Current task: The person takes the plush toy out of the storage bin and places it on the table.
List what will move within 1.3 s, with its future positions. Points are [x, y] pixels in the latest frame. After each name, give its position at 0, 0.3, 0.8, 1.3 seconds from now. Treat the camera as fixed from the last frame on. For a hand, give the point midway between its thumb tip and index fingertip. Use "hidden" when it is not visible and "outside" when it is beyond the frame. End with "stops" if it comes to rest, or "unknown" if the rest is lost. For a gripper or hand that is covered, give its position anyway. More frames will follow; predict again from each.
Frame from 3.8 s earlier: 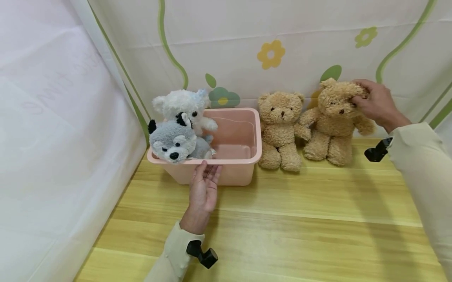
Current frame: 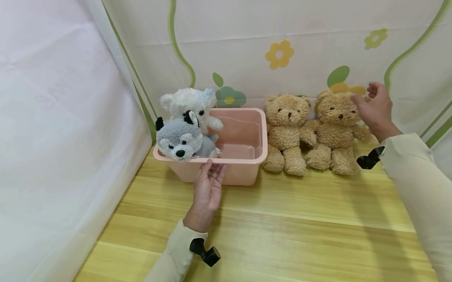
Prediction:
right hand: [364, 87] [347, 79] [321, 73] unknown

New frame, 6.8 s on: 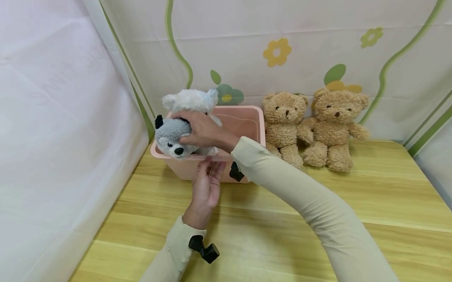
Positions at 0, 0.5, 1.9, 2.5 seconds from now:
right hand: [173, 128] [172, 131] [172, 118] unknown

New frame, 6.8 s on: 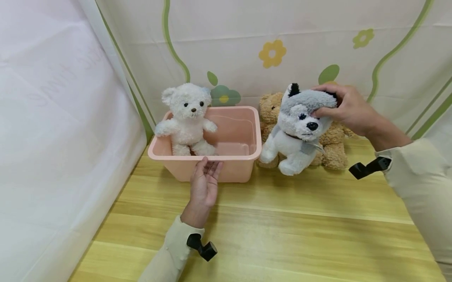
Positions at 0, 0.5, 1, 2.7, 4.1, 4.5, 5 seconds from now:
gray and white husky plush: [299, 132] [288, 148] [285, 155] [278, 175] [280, 175] [277, 176] [273, 177]
right hand: [312, 103] [298, 120] [293, 129] [282, 150] [285, 153] [281, 155] [278, 154]

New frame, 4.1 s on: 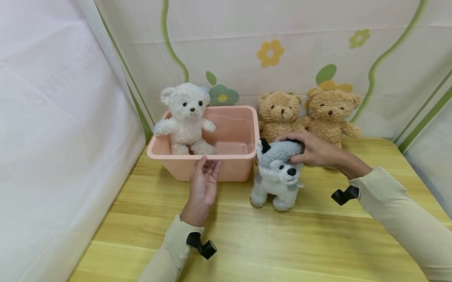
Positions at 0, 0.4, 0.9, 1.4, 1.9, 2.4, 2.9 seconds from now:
right hand: [283, 152] [280, 154] [276, 154] [276, 144] [273, 138] [251, 113] [231, 95]

